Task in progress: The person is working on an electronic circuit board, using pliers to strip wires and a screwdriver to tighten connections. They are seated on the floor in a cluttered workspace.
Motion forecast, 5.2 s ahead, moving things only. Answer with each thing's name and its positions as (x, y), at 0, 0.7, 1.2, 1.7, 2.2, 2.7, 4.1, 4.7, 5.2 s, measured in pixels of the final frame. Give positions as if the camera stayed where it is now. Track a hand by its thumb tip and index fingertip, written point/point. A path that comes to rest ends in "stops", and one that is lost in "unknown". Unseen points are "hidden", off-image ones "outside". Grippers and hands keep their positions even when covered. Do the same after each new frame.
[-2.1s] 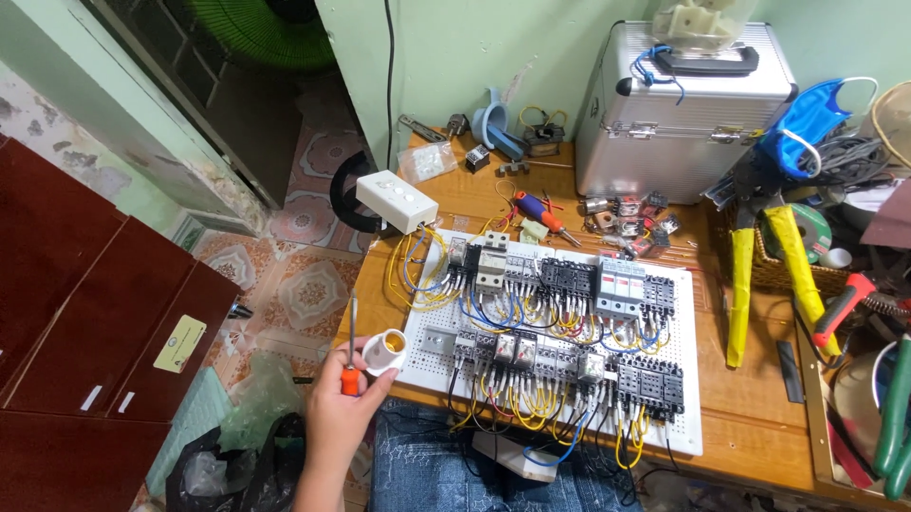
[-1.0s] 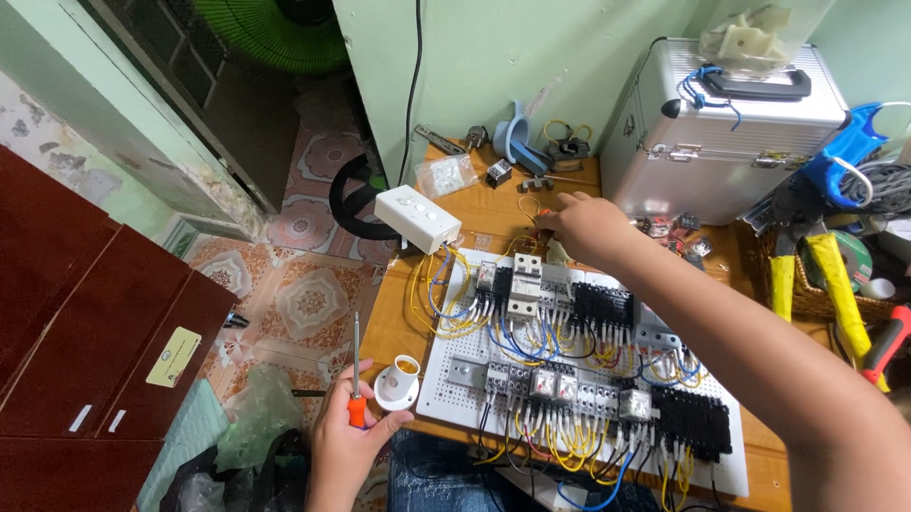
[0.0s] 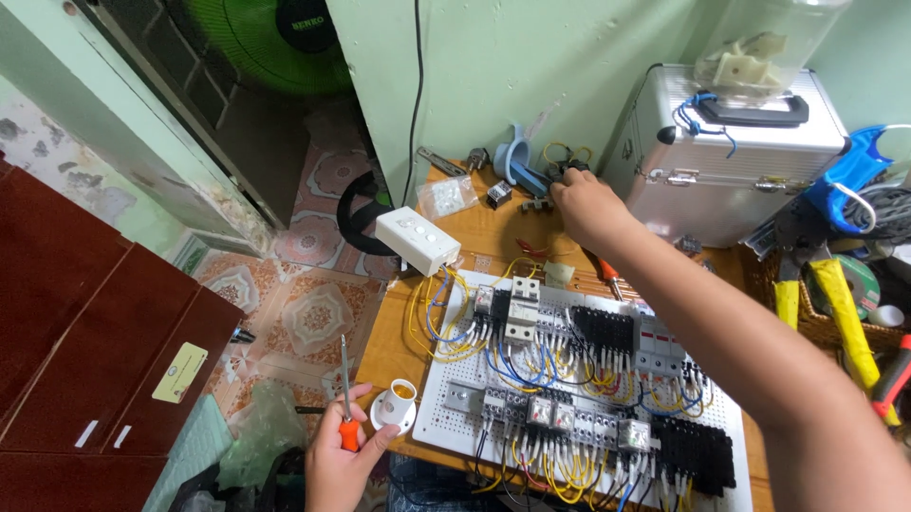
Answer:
long blue and orange screwdriver: (349, 425) (347, 427) (347, 429) (354, 428) (344, 432) hidden (549, 368) stops
red-handled cutting pliers: (898, 370) (898, 370) (898, 370) (898, 370) (898, 370) (898, 370) outside outside outside
small component with yellow wire leads: (568, 162) (565, 173) (563, 182) (564, 182) outside outside outside outside outside
left hand: (392, 428)/(367, 418) (389, 424)/(364, 424) (387, 423)/(361, 423) (390, 423)/(367, 427) (371, 425)/(364, 416) (616, 447)/(639, 418) (901, 377)/(888, 343) outside outside
right hand: (582, 208)/(568, 208) (544, 173)/(544, 178) (563, 152)/(566, 160) (596, 152)/(571, 160) (799, 464)/(804, 496) outside outside outside outside

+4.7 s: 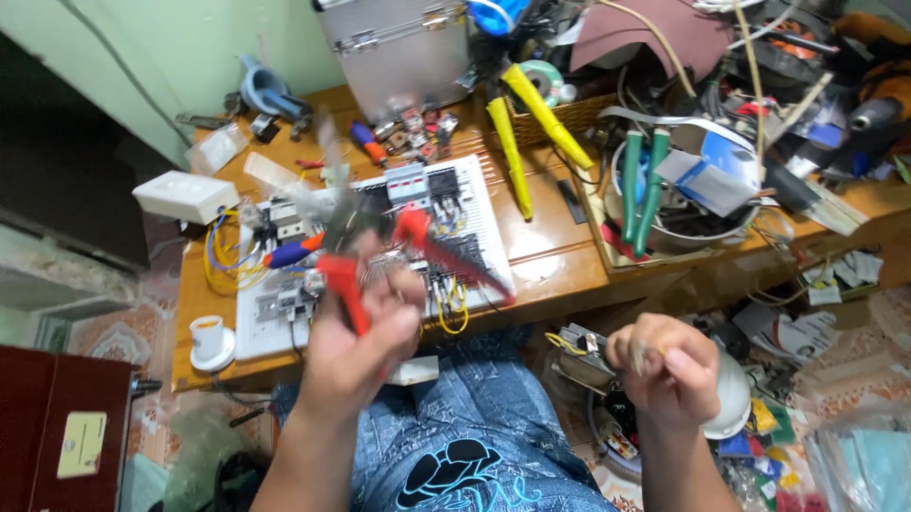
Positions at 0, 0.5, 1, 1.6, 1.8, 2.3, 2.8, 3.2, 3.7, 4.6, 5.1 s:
red-handled cutting pliers: (359, 242) (398, 424) (505, 428) (545, 413) (578, 398) (554, 430) (515, 435) (512, 441) (511, 446) (441, 431) (402, 456)
small component with yellow wire leads: (585, 367) (525, 410) (551, 411) (579, 412) (616, 406) (579, 449) (543, 446) (537, 451) (535, 418) (497, 463) (442, 416)
left hand: (408, 323)/(375, 240) outside/(430, 433) (485, 498)/(503, 391) (531, 472)/(549, 393) (556, 443)/(579, 390) (524, 487)/(552, 387) (488, 487)/(505, 399) (487, 491)/(505, 405) (492, 501)/(527, 418) (468, 447)/(462, 409) (434, 442)/(415, 428)
right hand: (664, 357)/(650, 375) (560, 399)/(543, 411) (536, 429)/(514, 436) (583, 401)/(574, 416) (633, 395)/(612, 391) (587, 428)/(578, 432) (558, 434)/(557, 409) (553, 438)/(545, 427) (529, 436)/(571, 443) (523, 417)/(553, 428) (447, 429)/(443, 415)

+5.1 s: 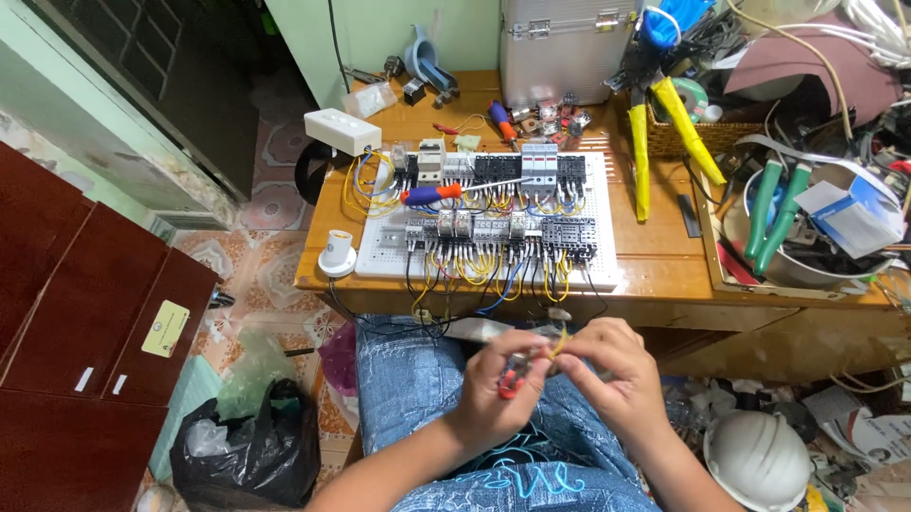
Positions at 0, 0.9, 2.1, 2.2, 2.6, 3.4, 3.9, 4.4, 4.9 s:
red-handled cutting pliers: (515, 373) (545, 354) (585, 356) (565, 380) (518, 371) (523, 391) (519, 397) (512, 400) (476, 385)
small component with yellow wire leads: (559, 348) (559, 361) (628, 410) (595, 432) (549, 414) (557, 427) (551, 424) (538, 418) (546, 422)
left hand: (546, 370)/(542, 346) (527, 406)/(531, 317) (610, 393)/(610, 345) (582, 412)/(590, 374) (525, 392)/(535, 351) (506, 412)/(520, 358) (499, 425)/(518, 378) (505, 429)/(529, 382) (478, 411)/(491, 361)
right hand: (560, 362)/(554, 352) (575, 345)/(561, 338) (647, 404)/(629, 391) (601, 396)/(587, 389) (556, 365)/(538, 350) (554, 393)/(553, 382) (548, 389)/(545, 390) (535, 399)/(553, 395) (543, 394)/(562, 389)

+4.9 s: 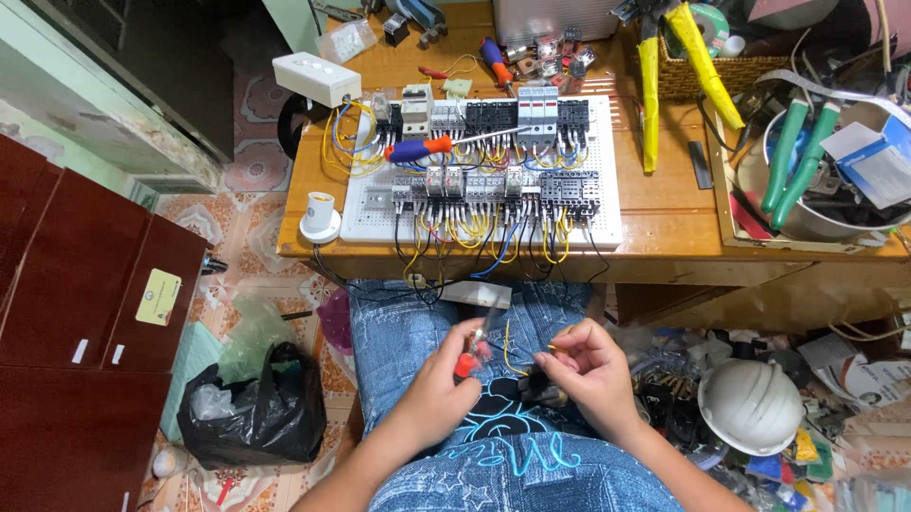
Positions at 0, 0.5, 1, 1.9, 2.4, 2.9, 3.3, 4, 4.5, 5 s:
red-handled cutting pliers: (471, 351) (393, 359) (403, 357) (633, 41) (621, 49) stops
small component with yellow wire leads: (544, 387) (550, 386) (568, 374) (635, 358) (636, 331) (589, 328) (585, 324) (591, 233) (579, 223) (579, 221)
left hand: (473, 378)/(487, 327) (398, 388)/(399, 330) (404, 390)/(417, 320) (612, 51)/(632, 27) (673, 242)/(668, 167) (593, 359)/(601, 302) (590, 352)/(581, 308) (470, 187)/(463, 153) (449, 151)/(449, 135) (441, 157)/(438, 146)
right hand: (540, 359)/(561, 353) (554, 356)/(554, 350) (583, 363)/(586, 320) (635, 361)/(648, 330) (649, 331)/(676, 302) (584, 297)/(587, 258) (592, 291)/(575, 302) (589, 242)/(577, 245) (578, 232)/(568, 242) (580, 231)/(569, 244)

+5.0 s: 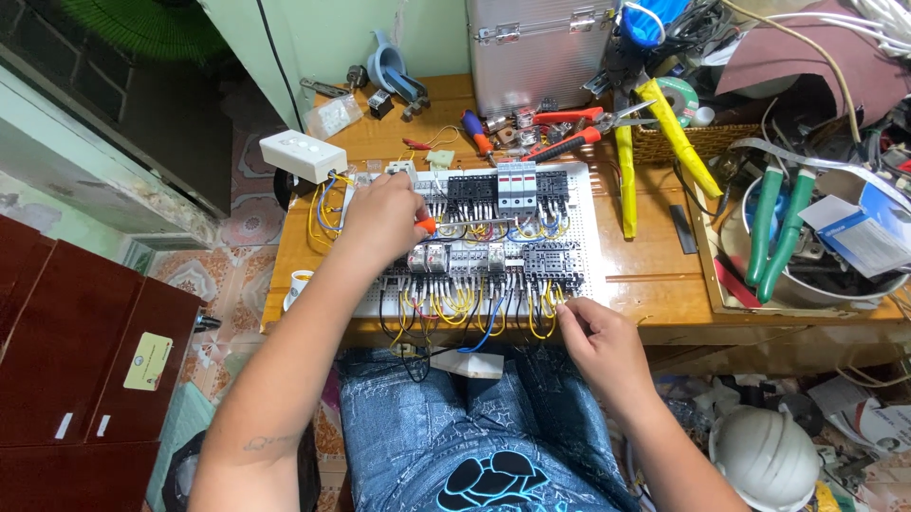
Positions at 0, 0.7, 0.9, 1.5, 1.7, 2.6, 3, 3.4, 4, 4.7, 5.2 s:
long blue and orange screwdriver: (427, 226) (502, 225) (487, 230) (535, 223) (557, 222) hidden hidden hidden hidden hidden (555, 247)
small component with yellow wire leads: (561, 299) (565, 302) (564, 301) (571, 305) (570, 307) (569, 309) (573, 310) (570, 312) (577, 309) (567, 304) (579, 318)
left hand: (422, 231)/(419, 222) (501, 235)/(485, 199) (484, 212)/(454, 157) (551, 215)/(547, 155) (566, 207)/(596, 137) (600, 244)/(671, 182) (590, 198)/(603, 184) (634, 227)/(644, 177) (595, 200)/(657, 168) (602, 218)/(606, 161) (626, 199)/(580, 148)
right hand: (562, 310)/(553, 321) (560, 313)/(553, 314) (563, 312)/(556, 312) (571, 320)/(563, 326) (568, 320)/(561, 327) (566, 322)/(567, 343) (562, 325)/(559, 335) (563, 328)/(566, 350) (581, 324)/(589, 342) (561, 320)/(579, 343) (577, 335)/(591, 359)

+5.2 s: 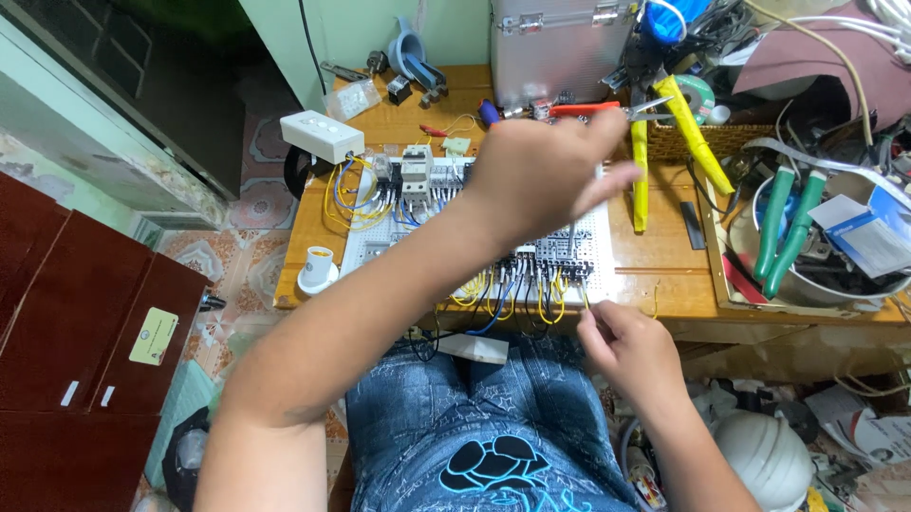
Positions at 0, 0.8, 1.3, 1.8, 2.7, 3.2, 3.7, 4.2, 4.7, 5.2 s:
long blue and orange screwdriver: (572, 228) (468, 213) (468, 213) (468, 213) (468, 213) (468, 213) (468, 213) (474, 209) (479, 211) (484, 212)
small component with yellow wire leads: (588, 303) (572, 398) (585, 447) (603, 442) (604, 463) (591, 469) (651, 317) (644, 294) stops
left hand: (645, 180)/(603, 130) (541, 385)/(551, 364) (558, 448)/(563, 439) (574, 443)/(581, 428) (562, 481)/(584, 456) (563, 468)/(562, 465) (486, 320)/(492, 319) (471, 205)/(466, 182) (474, 207)/(472, 190) (486, 211)/(477, 190)
right hand: (586, 319)/(598, 344) (568, 409)/(572, 398) (596, 453)/(601, 477) (609, 460)/(607, 448) (615, 478)/(614, 485) (602, 482)/(607, 493) (576, 312)/(576, 315) (570, 298)/(573, 305) stops

